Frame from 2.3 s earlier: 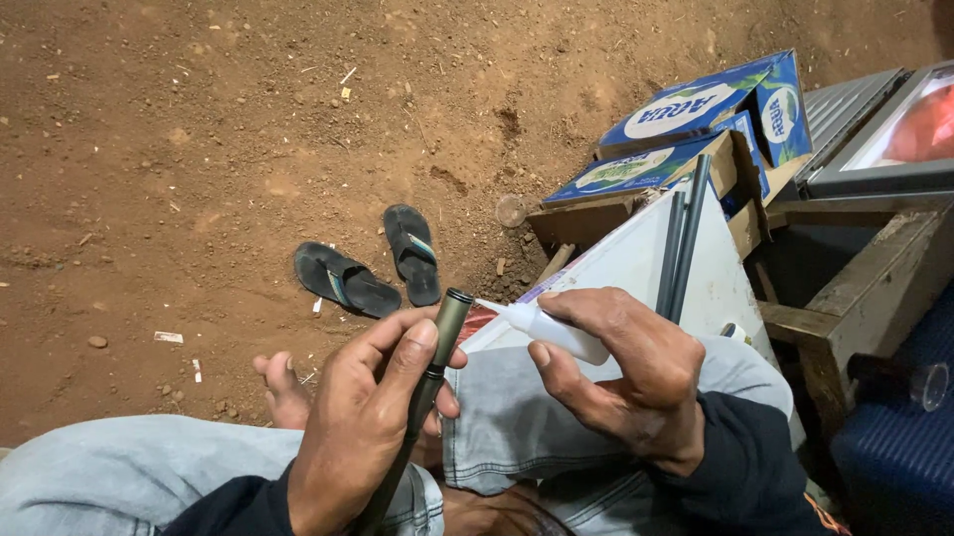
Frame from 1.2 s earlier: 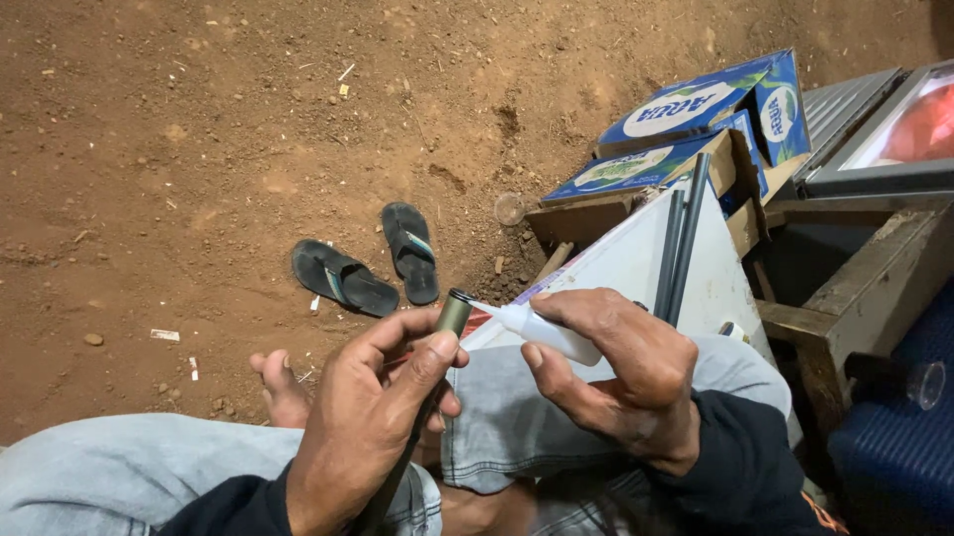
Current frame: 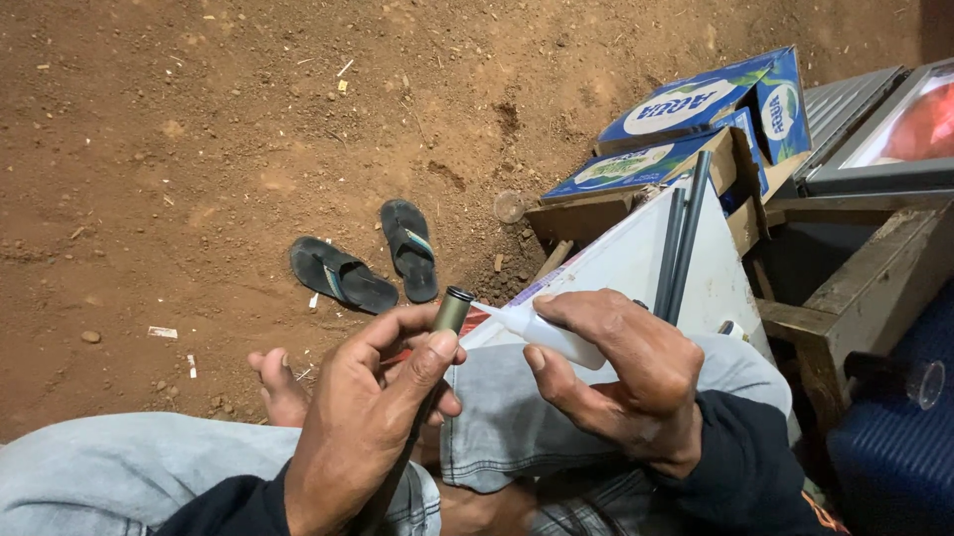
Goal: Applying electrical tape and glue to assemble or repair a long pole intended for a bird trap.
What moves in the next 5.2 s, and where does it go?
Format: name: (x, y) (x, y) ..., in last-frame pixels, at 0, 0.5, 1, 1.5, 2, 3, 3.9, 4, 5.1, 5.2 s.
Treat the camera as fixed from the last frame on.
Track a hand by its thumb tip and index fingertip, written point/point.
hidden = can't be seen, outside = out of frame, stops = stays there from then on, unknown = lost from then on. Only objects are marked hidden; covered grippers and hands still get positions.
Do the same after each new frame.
right hand: (534, 346)/(550, 303) (527, 347)/(543, 308) (532, 346)/(548, 305) (530, 344)/(545, 303) (530, 344)/(546, 302) (532, 345)/(546, 300) (536, 344)/(550, 297) (537, 343)/(550, 297) (551, 337)/(557, 293) (551, 337)/(556, 292)

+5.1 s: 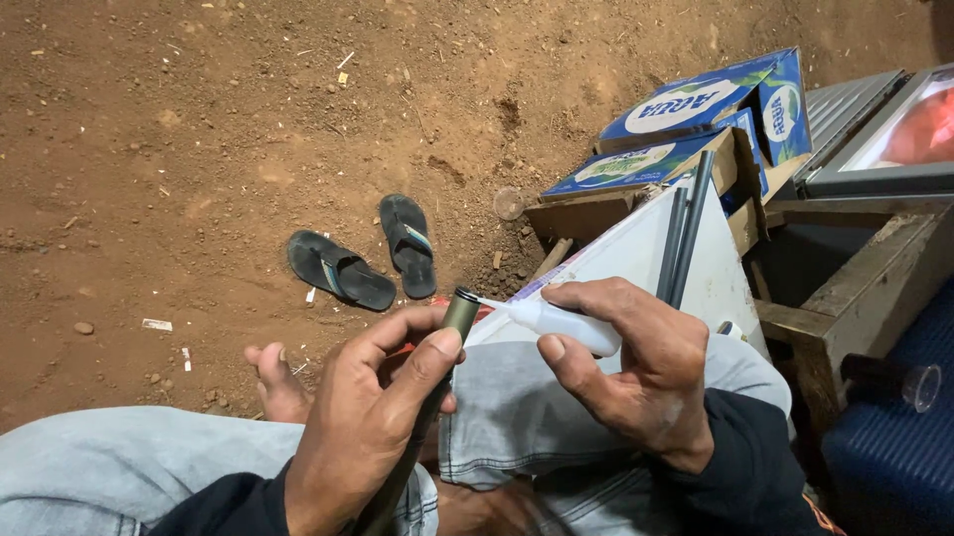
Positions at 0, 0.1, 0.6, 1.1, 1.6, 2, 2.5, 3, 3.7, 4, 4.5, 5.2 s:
left hand: (451, 340)/(464, 323) (455, 343)/(468, 328) (464, 353)/(466, 327) (469, 359)/(465, 331) (472, 364)/(460, 329) (475, 366)/(459, 328) (470, 362)/(458, 327) (456, 349)/(464, 337) (436, 337)/(451, 305) (453, 353)/(457, 330) (447, 345)/(463, 330) (434, 335)/(455, 316)

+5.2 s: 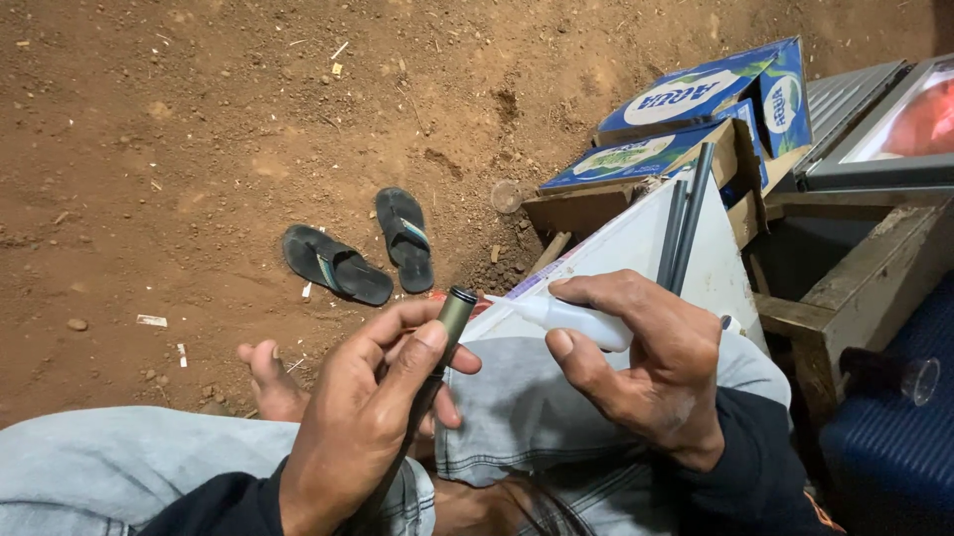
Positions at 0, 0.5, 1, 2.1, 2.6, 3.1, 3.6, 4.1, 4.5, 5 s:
left hand: (438, 334)/(459, 313) (448, 347)/(459, 330) (444, 343)/(463, 327) (450, 347)/(461, 328) (448, 347)/(463, 329) (440, 338)/(470, 331) (443, 334)/(467, 367) (456, 350)/(463, 333) (449, 343)/(469, 334) (458, 350)/(459, 326)

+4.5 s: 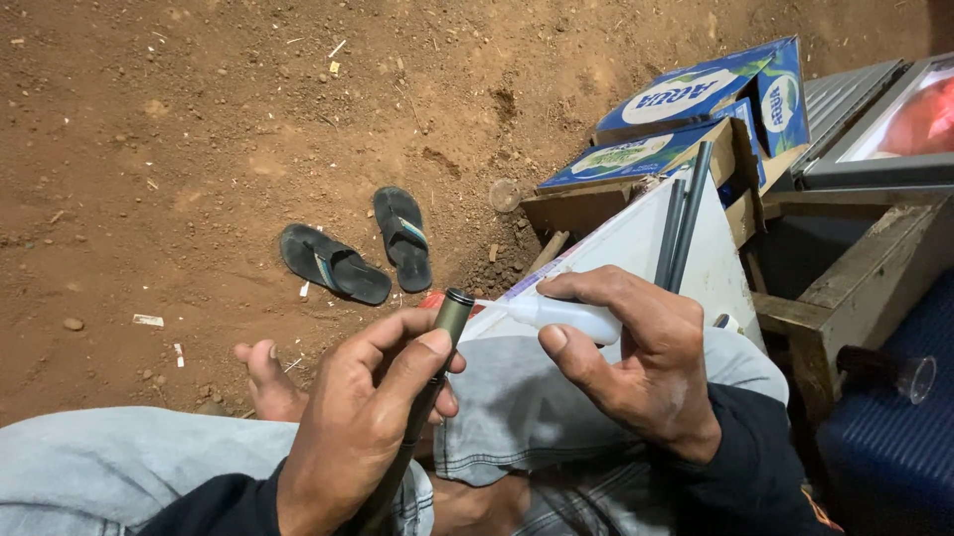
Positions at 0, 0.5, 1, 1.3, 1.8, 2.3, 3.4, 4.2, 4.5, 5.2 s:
small white glue bottle: (558, 316) (570, 306) (559, 308) (556, 307) (559, 309) (554, 309) (516, 322) stops
left hand: (442, 341)/(463, 332) (452, 348)/(453, 324) (438, 337)/(466, 324) (445, 339)/(470, 329) (465, 355)/(462, 337) (464, 357)/(445, 331) (434, 325)/(457, 311) (444, 330)/(456, 314) (448, 338)/(451, 307) (436, 327)/(448, 315)
right hand: (554, 328)/(552, 288) (563, 321)/(561, 284) (554, 322)/(551, 282) (550, 318)/(548, 281) (553, 324)/(550, 284) (550, 333)/(546, 285) (509, 341)/(508, 295) stops

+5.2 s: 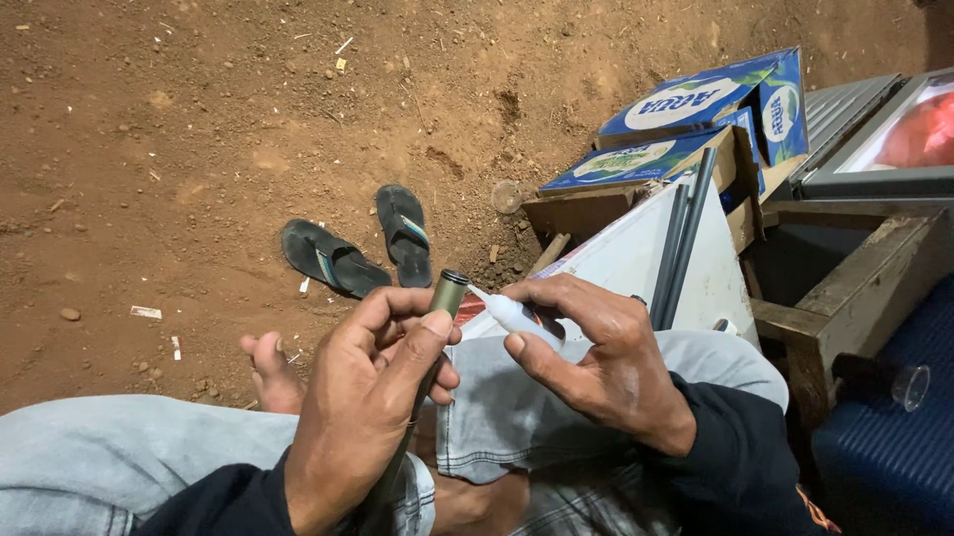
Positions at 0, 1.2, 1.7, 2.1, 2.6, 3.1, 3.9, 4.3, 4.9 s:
olive green pole: (414, 404) (416, 403) (418, 404) (417, 402) (417, 402) (416, 401) (415, 405) (401, 416) (361, 500)
small white glue bottle: (519, 320) (522, 319) (524, 321) (521, 320) (523, 319) (522, 320) (519, 325) (531, 313) (545, 301)
left hand: (442, 322)/(453, 311) (453, 326)/(471, 308) (458, 329)/(468, 310) (443, 322)/(455, 307) (452, 332)/(442, 310) (439, 317)/(438, 299) (464, 336)/(453, 305) (434, 312)/(446, 307) (419, 331)/(434, 329)
right hand: (512, 341)/(512, 296) (511, 341)/(513, 293) (515, 341)/(515, 295) (516, 342)/(515, 296) (515, 340)/(516, 295) (515, 340)/(514, 295) (513, 348)/(512, 298) (526, 343)/(526, 286) (540, 338)/(546, 277)

